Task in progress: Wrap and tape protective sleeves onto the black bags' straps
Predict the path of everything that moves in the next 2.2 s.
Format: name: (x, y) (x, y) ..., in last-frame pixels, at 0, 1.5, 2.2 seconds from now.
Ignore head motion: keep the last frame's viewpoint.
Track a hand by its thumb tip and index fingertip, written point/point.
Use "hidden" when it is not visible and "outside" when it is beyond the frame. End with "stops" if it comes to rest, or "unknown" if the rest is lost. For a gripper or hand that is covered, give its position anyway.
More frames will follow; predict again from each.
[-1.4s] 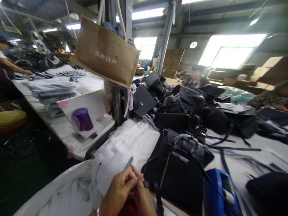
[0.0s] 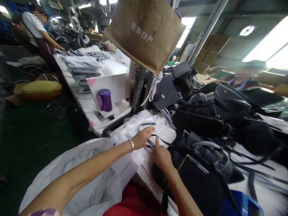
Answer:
black bag strap with sleeved end: (152, 137) (131, 154) (131, 154)
translucent white protective sleeve: hidden (130, 192) (140, 171)
left hand: (151, 138)/(154, 136) (126, 186)/(126, 201) (123, 166)/(122, 170)
right hand: (155, 150)/(155, 141) (139, 197)/(134, 199) (158, 178)/(157, 187)

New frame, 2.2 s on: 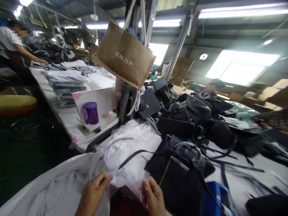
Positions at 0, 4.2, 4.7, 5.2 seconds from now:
bare black bag strap: (204, 184) hidden hidden (174, 177)
translucent white protective sleeve: (128, 179) (151, 165) (141, 157) (132, 179)
left hand: (111, 177)/(110, 183) (155, 160)/(155, 160) (143, 156)/(143, 160) (131, 177)/(128, 181)
right hand: (145, 181)/(145, 191) (162, 200)/(170, 176) unknown

